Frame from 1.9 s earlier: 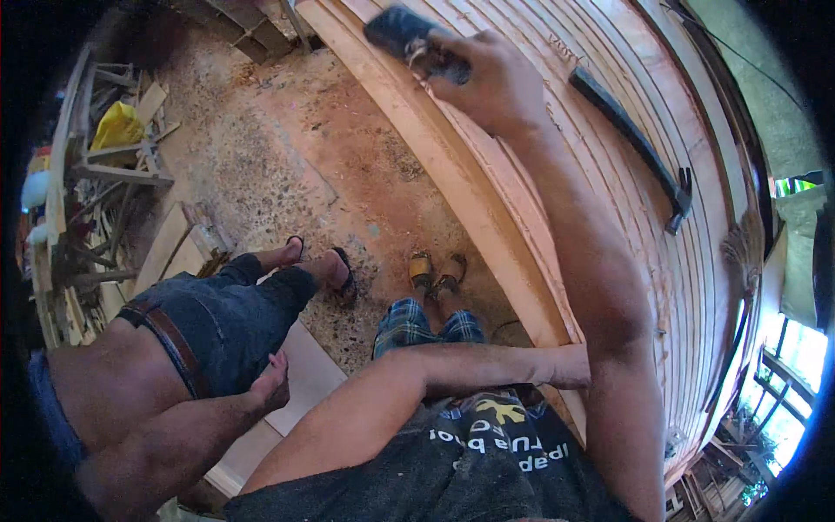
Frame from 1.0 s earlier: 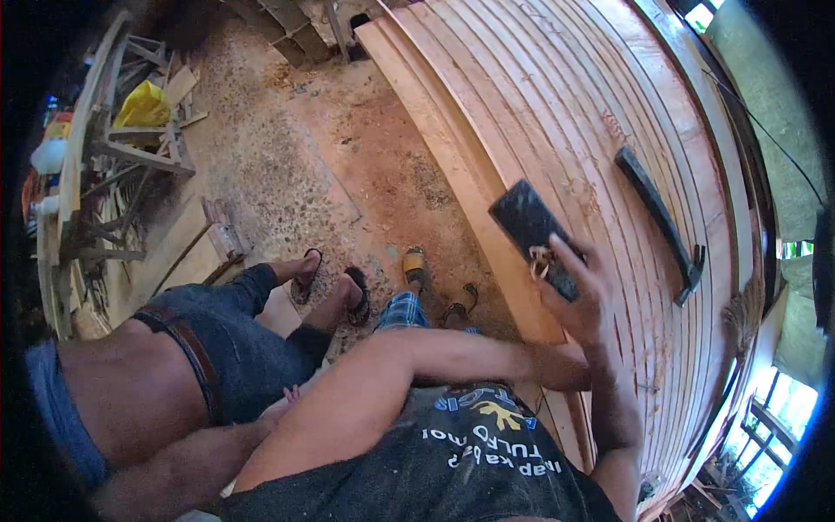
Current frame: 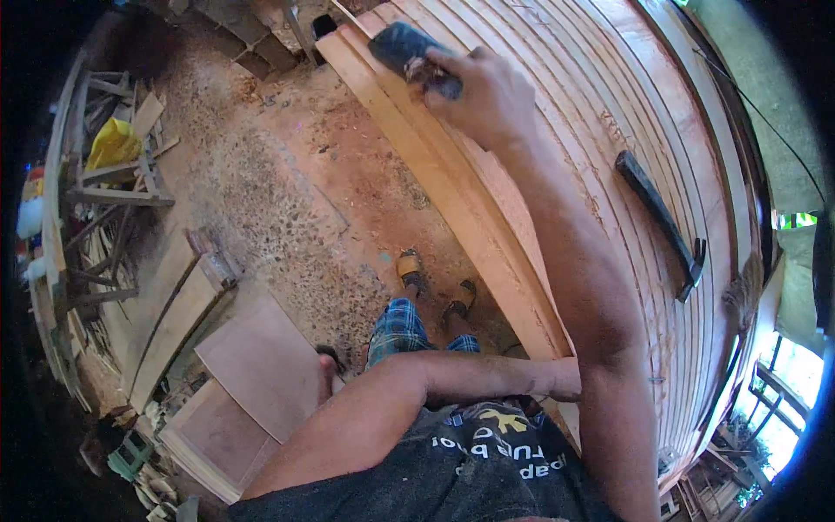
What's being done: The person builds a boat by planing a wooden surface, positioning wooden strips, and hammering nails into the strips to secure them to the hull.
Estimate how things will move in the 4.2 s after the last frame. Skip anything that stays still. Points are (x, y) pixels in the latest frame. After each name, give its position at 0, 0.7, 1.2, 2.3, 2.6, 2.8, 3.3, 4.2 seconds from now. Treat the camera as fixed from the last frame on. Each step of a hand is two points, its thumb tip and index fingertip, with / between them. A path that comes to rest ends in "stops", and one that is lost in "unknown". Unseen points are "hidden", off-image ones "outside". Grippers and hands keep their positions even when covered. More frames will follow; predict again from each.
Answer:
black hand plane: (417, 63) (568, 197) (453, 167) (554, 134) (594, 206) (555, 206) (488, 207) (389, 46)
long thin wooden strip: (571, 355) (570, 356) (574, 376) (556, 334) (557, 328) (572, 352) (571, 361) (543, 350)
left hand: (602, 397)/(620, 387) (554, 337)/(554, 329) (585, 351)/(593, 352) (543, 307)/(549, 303) (541, 303)/(544, 300) (558, 327)/(557, 324) (569, 330)/(573, 330) (568, 336)/(576, 329)
right hand: (434, 90)/(439, 50) (572, 226)/(586, 177) (464, 196)/(460, 153) (556, 146)/(568, 111) (592, 222)/(611, 185) (563, 243)/(577, 197) (495, 236)/(491, 190) (407, 66)/(422, 29)

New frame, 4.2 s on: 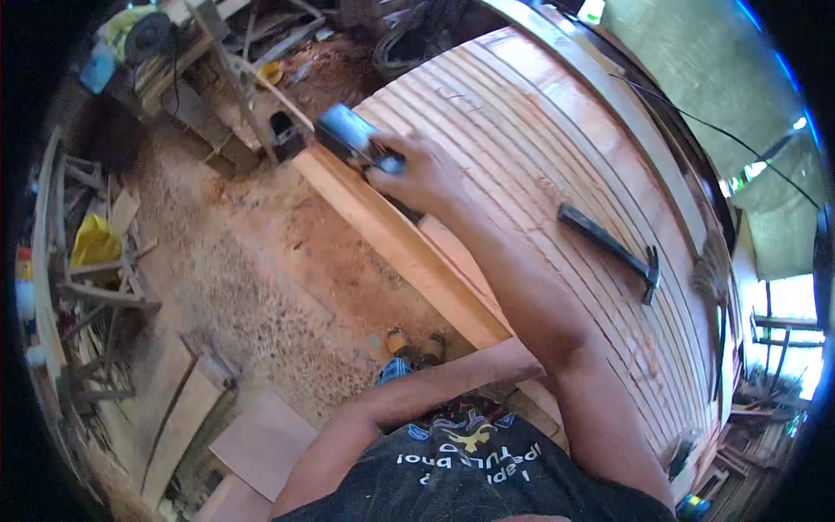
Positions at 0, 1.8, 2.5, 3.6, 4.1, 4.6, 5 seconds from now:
black hand plane: (365, 151) (529, 205) (461, 237) (323, 114) (452, 143) (401, 199) (287, 89)
long thin wooden strip: (538, 385) (548, 370) (562, 380) (543, 388) (520, 329) (545, 352) (537, 349)
left hand: (556, 368)/(563, 361) (456, 282)/(460, 275) (543, 362)/(550, 358) (559, 365)/(573, 363) (496, 306)/(499, 295) (551, 328)/(562, 326) (548, 333)/(575, 316)
right hand: (383, 169)/(390, 132) (543, 212)/(538, 193) (484, 268)/(477, 223) (339, 148)/(337, 113) (460, 157)/(464, 120) (428, 229)/(412, 189) (303, 111)/(301, 87)

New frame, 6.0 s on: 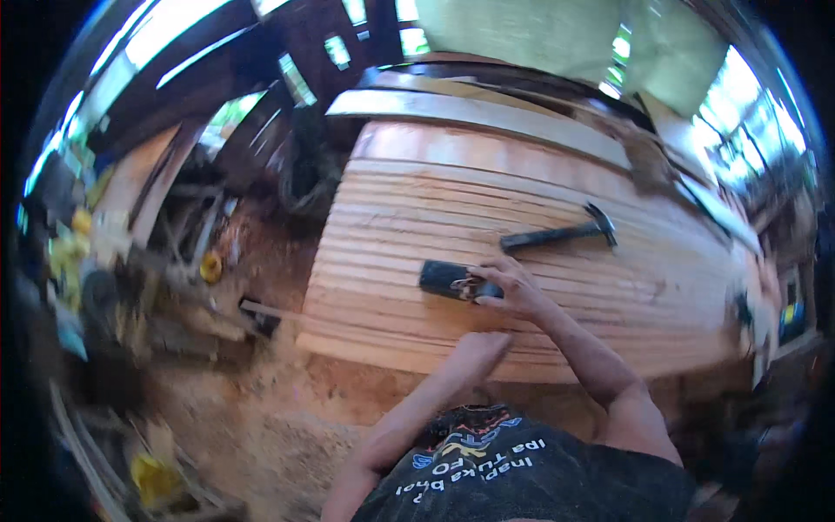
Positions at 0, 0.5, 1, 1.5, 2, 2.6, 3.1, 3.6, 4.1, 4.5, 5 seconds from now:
long thin wooden strip: (574, 352) (602, 330) (602, 294) (601, 284) (600, 213) (553, 180) (553, 184) (536, 181) (549, 181) (531, 178) (532, 180)
left hand: (499, 353)/(505, 342) (434, 320)/(424, 320) (366, 239)/(352, 238) (281, 215)/(265, 217) (317, 181)/(310, 180) (461, 160)/(461, 159) (500, 170)/(498, 169) (504, 177)/(503, 176) (467, 177)/(465, 159) (478, 184)/(472, 163) (422, 179)/(422, 163)
right hand: (484, 297)/(474, 264) (662, 308)/(667, 300) (633, 319)/(650, 316) (622, 279)/(608, 272) (603, 207)/(590, 202) (580, 310)/(598, 304) (586, 314)/(599, 308) (589, 315)/(597, 311) (588, 310)/(598, 305) (546, 203)/(560, 189) (499, 191)/(517, 176)

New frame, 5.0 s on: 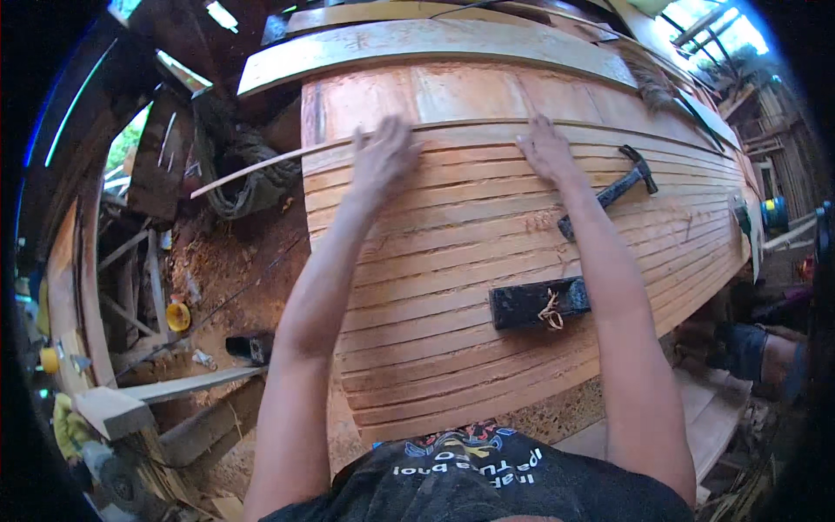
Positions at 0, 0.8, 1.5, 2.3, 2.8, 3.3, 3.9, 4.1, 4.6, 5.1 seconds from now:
long thin wooden strip: (561, 123) (551, 121) (565, 119) (560, 122) (533, 98) (540, 103) (556, 107) (534, 105) (536, 103) (545, 98)
black claw hammer: (609, 194) (631, 190) (432, 190) (438, 286) (450, 284) (454, 289) (450, 287) (449, 286) stops
left hand: (414, 143)/(404, 119) (405, 146)/(387, 119) (422, 150)/(402, 120) (394, 152)/(390, 123) (222, 186)/(226, 177) (313, 146)/(318, 141) (350, 140)/(355, 137) (321, 115)/(327, 113) (341, 147)/(341, 143) (335, 152)/(334, 149)
right hand: (511, 135)/(526, 112) (623, 155)/(626, 160) (435, 149)/(452, 116) (445, 239)/(447, 233) (459, 257)/(479, 237) (465, 252)/(478, 239) (463, 256)/(477, 237) stops

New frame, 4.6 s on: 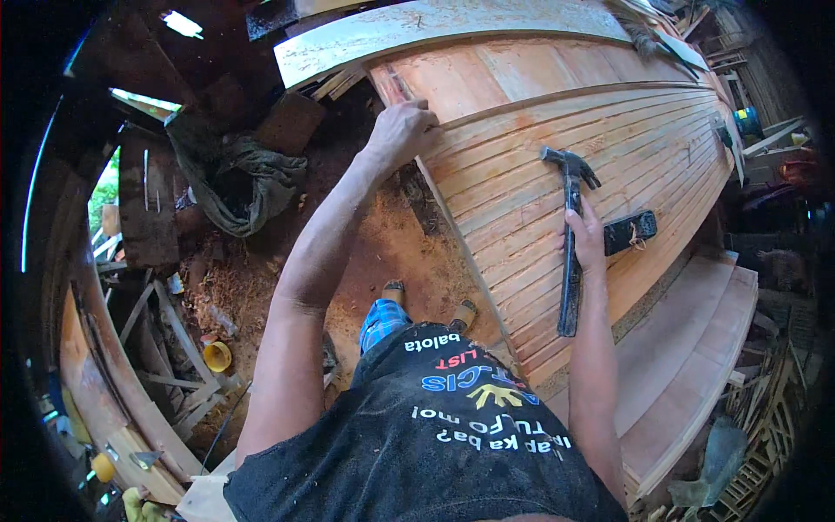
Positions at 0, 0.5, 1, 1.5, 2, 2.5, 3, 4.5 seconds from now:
long thin wooden strip: (607, 87) (618, 87) (619, 85) (592, 84) (590, 82) (590, 85) (598, 85) (603, 92)
black claw hammer: (573, 235) (572, 236) (520, 177) (517, 181) (517, 175) (515, 179) (503, 183) (609, 328)
left hand: (437, 127)/(430, 123) (433, 133)/(429, 130) (432, 137)/(431, 133) (434, 137)/(427, 133) (436, 139)/(427, 137) (427, 138)/(430, 133) (420, 140)/(427, 129) (519, 188)/(512, 146)
right hand: (569, 207)/(569, 192) (567, 209)/(570, 190) (507, 173)/(515, 128) (508, 185)/(511, 142) (510, 185)/(514, 135) (502, 186)/(509, 137) (489, 187)/(494, 136) (599, 319)/(609, 311)

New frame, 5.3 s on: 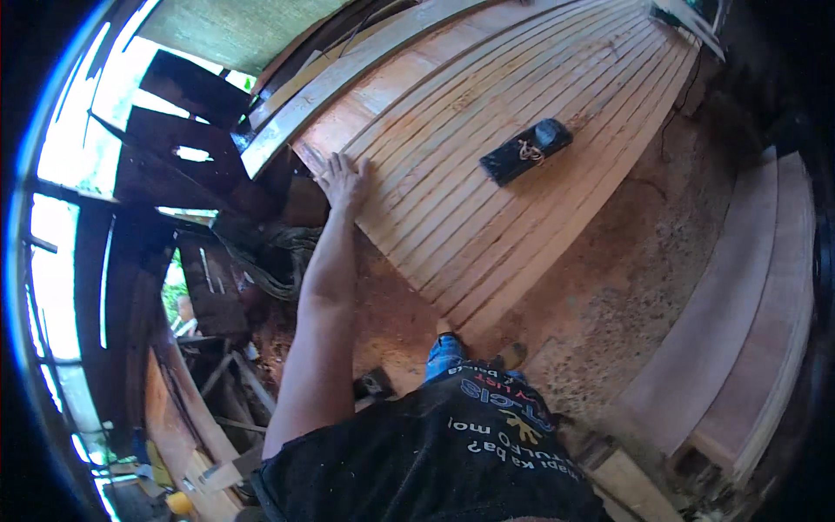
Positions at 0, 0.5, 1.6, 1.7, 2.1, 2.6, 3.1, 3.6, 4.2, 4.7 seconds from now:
long thin wooden strip: (476, 47) (494, 41) (489, 61) (492, 61) (488, 67) (482, 69) (485, 62) (489, 59) (477, 48) (477, 48)
black claw hammer: (618, 351) (640, 377) (540, 52) (534, 48) (492, 48) (478, 56) (444, 74) (536, 79) (626, 115) (662, 114)
left hand: (366, 156)/(338, 150) (371, 150)/(344, 143) (450, 80)/(435, 77) (450, 80)/(436, 77) (451, 81)/(438, 81) (416, 106)/(396, 104) (414, 106)/(395, 105) (421, 105)/(395, 101) (481, 71)/(464, 64) (509, 75)/(488, 67)
right hand: (552, 421)/(552, 427) (636, 349)/(636, 352) (539, 54)/(527, 37) (532, 50)/(519, 33) (488, 50)/(471, 37) (477, 58)/(456, 44) (443, 78)/(422, 67) (521, 77)/(507, 69) (624, 118)/(614, 102) (673, 128)/(663, 114)

